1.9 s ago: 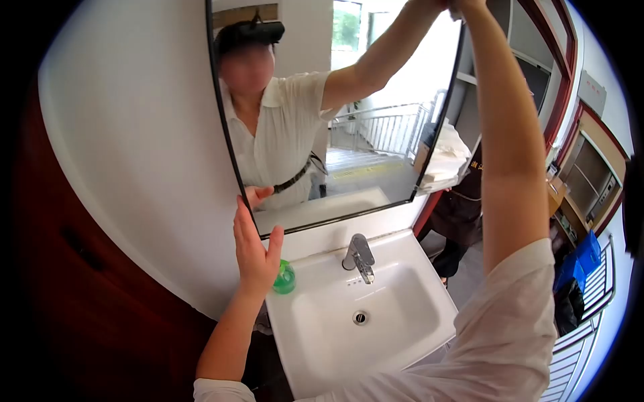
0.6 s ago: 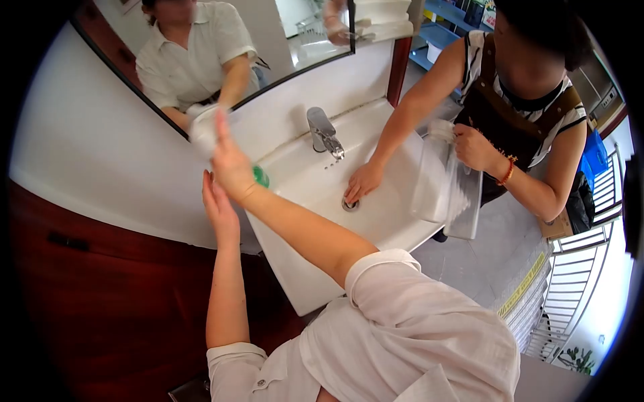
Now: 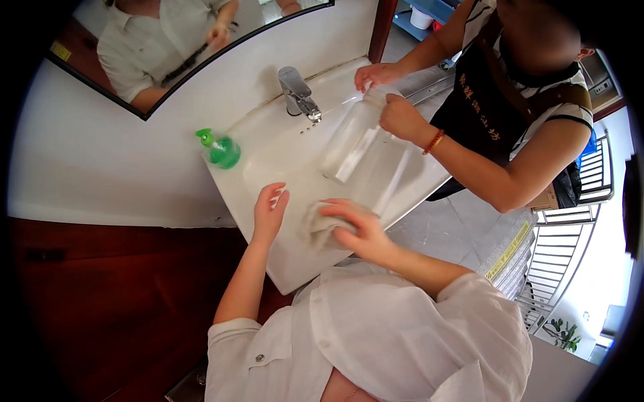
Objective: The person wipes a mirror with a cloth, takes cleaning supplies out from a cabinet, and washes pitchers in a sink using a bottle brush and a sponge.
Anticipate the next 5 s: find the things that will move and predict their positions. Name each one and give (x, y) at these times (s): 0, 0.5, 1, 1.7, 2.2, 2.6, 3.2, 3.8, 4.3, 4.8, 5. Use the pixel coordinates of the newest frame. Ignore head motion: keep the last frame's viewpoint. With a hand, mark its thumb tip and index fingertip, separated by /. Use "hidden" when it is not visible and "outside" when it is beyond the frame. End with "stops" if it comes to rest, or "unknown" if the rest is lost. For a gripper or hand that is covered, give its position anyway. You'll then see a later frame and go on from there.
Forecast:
white cleaning cloth: (324, 225) (391, 219) (369, 209) (359, 210) (335, 130) (316, 114) (329, 106) (262, 117) stops
clear plastic pitcher: (350, 141) (341, 128) (318, 150) (308, 166) (311, 176) stops
black-framed cabinet door: hidden hidden hidden hidden hidden hidden hidden (377, 260) (377, 260) (357, 272) (361, 278)
left hand: (288, 195)/(283, 186) (347, 160)/(314, 128) (322, 181)/(292, 155) (313, 189)/(284, 163) (323, 192)/(292, 186) (317, 197)/(286, 185) (310, 199)/(282, 182) (299, 210)/(278, 189) (300, 204)/(280, 186) (380, 292)/(380, 276) (376, 289)/(374, 279)
right hand: (339, 229)/(327, 213) (390, 189)/(389, 182) (361, 179)/(360, 170) (353, 181)/(351, 179) (320, 84)/(315, 100) (294, 80)/(290, 92) (309, 71)/(309, 85) (265, 127)/(269, 110) (337, 273)/(331, 266) (392, 284)/(398, 276) (384, 269)/(390, 267)

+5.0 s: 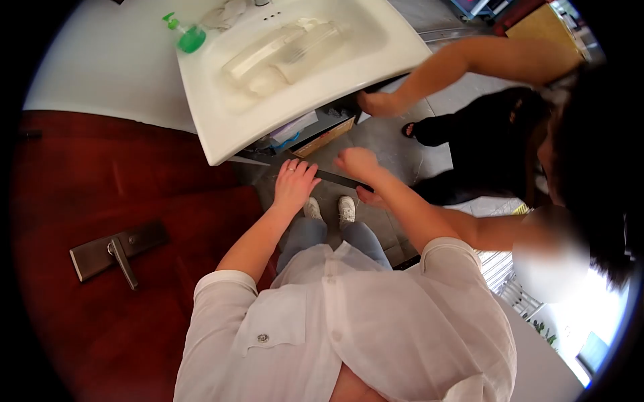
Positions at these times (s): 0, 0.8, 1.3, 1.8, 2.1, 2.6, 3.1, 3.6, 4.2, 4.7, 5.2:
bottle of yellow dish soap: hidden hidden hidden hidden hidden hidden hidden hidden (349, 122) (334, 164) (327, 161)
black-framed cabinet door: (307, 171) (305, 185) (304, 191) (305, 193) (303, 191) (300, 187) (305, 185) (307, 183) (303, 156) stops
left hand: (317, 182)/(315, 166) (309, 198)/(309, 183) (308, 203)/(309, 188) (307, 204)/(309, 190) unknown
right hand: (334, 161)/(345, 163) (342, 154)/(347, 152) (335, 157)/(341, 156) (338, 160)/(341, 159) (359, 165)/(362, 169) (348, 231)/(343, 226) (348, 100)/(367, 87) (365, 79)/(374, 76) (347, 136)/(355, 104) (358, 129)/(356, 122) (372, 91)/(379, 90)

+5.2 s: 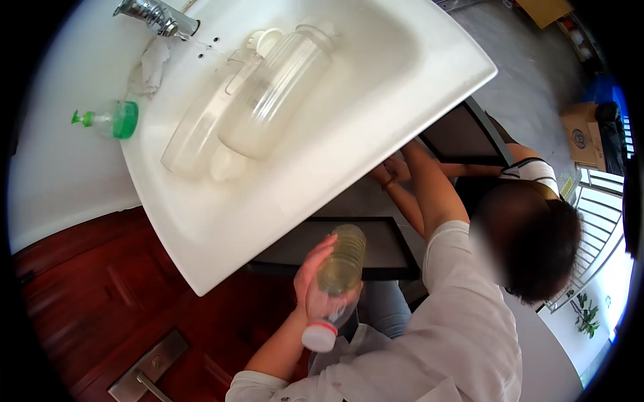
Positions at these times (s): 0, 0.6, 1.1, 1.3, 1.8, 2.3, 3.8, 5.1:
bottle of yellow dish soap: (335, 283) (316, 250) (204, 324) (179, 307) (118, 217) (102, 194) (130, 160) (170, 145)
small white sponge: hidden (406, 194) (393, 194) (399, 180) (369, 182) (220, 97) hidden outside
long-handled bottle brush: hidden hidden hidden hidden hidden hidden (251, 14) (308, 41)
left hand: (358, 285)/(333, 247) (344, 259)/(318, 232) (241, 336)/(189, 312) (211, 316)/(168, 289) (138, 227)/(116, 201) (114, 201)/(106, 183) (139, 174)/(138, 141) (184, 159)/(170, 133)
right hand: (381, 104)/(390, 99) (414, 201)/(405, 198) (394, 203)/(392, 196) (404, 187)/(400, 180) (365, 194)/(369, 162) (180, 93)/(204, 76) (311, 86)/(329, 62) (312, 56)/(331, 45)

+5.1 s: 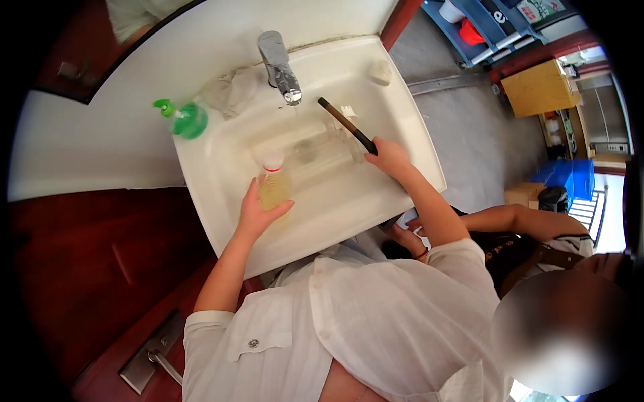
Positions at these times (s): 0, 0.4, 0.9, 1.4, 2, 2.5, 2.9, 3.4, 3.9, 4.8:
clear plastic pitcher: (294, 144) (294, 144) (294, 144) (294, 144) (294, 144) (294, 144) (294, 144) (294, 144) (294, 144) (279, 151)
bottle of yellow dish soap: (274, 186) (262, 196) (276, 208) (259, 222) (250, 222) (250, 229) (250, 227) (251, 223) (253, 219) (255, 216)
long-handled bottle brush: (364, 142) (399, 100) (369, 104) (398, 100) (408, 139) (367, 152) stops
round white pitcher lid: (271, 182) (271, 182) (271, 182) (271, 182) (271, 182) (287, 156) (305, 129) (324, 55) stops
round white pitcher lid: (346, 113) (346, 113) (346, 113) (346, 113) (346, 113) (346, 113) (341, 112) (336, 110) (363, 44) (356, 46)
left hand: (288, 202)/(272, 175) (282, 211)/(257, 183) (283, 219)/(265, 192) (271, 230)/(251, 205) (266, 230)/(242, 209) (266, 235)/(239, 216) (267, 232)/(241, 213) (267, 229)/(243, 210) (269, 226)/(245, 206) (270, 224)/(246, 204)
right hand: (365, 156)/(376, 150) (379, 102)/(380, 106) (357, 99)/(360, 102) (390, 107)/(401, 95) (401, 133)/(426, 124) (261, 181)/(258, 172) (317, 119)/(322, 120) (339, 107)/(332, 99) (354, 62)/(360, 53) (305, 120)/(317, 107)

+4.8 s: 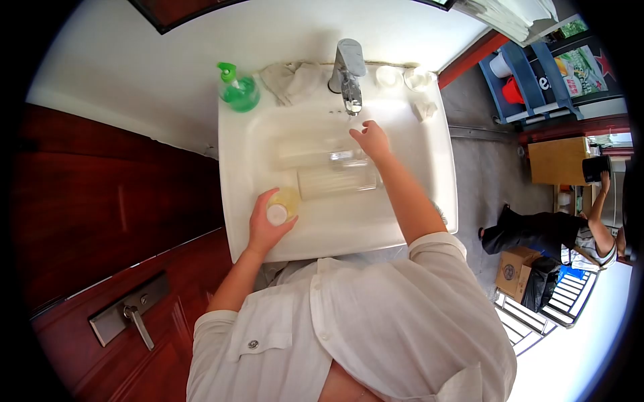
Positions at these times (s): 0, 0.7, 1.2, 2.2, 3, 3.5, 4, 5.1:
clear plastic pitcher: (320, 152) (302, 148) (322, 162) (337, 153) stops
clear ribbed plastic pitcher: (338, 180) (338, 180) (375, 146) (359, 165) (380, 181) (403, 187) (412, 160) (232, 195)
bottle of yellow dish soap: (282, 206) (278, 213) (275, 212) (308, 159) (307, 163) (315, 166) (315, 173) (322, 185)
left hand: (294, 218)/(276, 191) (290, 224)/(273, 197) (288, 223)/(269, 198) (315, 178)/(298, 152) (319, 169)/(301, 150) (323, 184)/(308, 157) (323, 191)/(310, 159) (230, 219)/(225, 193)
right hand: (352, 131)/(365, 123) (354, 127)/(364, 112) (339, 159)/(331, 142) (387, 130)/(376, 123) (423, 163)/(417, 155) (453, 176)/(445, 167) (465, 166)/(459, 153) (339, 196)/(340, 161)

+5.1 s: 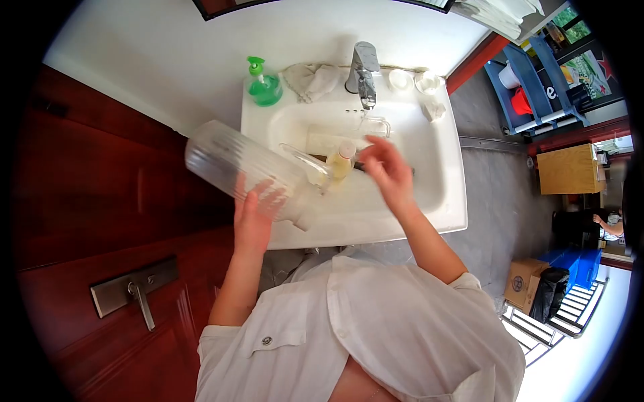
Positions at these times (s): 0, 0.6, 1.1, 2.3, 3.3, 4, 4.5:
clear ribbed plastic pitcher: (254, 174) (274, 167) (317, 177) (338, 189) (302, 161) (362, 172) (362, 172)
bottle of yellow dish soap: (340, 163) (412, 138) (469, 120) stops
long-handled bottle brush: (357, 166) (357, 166) (357, 166) (357, 166) (395, 146) (419, 140) (408, 140)
left hand: (251, 192)/(247, 172) (270, 176)/(263, 165) (301, 174)/(307, 180) (336, 209)/(319, 161) (300, 161)/(279, 152) (345, 183)/(340, 184) (369, 55)/(376, 70)
right hand: (356, 173)/(357, 142) (407, 140)/(430, 130) (463, 118)/(488, 116) (354, 182)/(352, 164) (394, 154)/(397, 152) (405, 142)/(409, 140) (396, 144)/(400, 142)

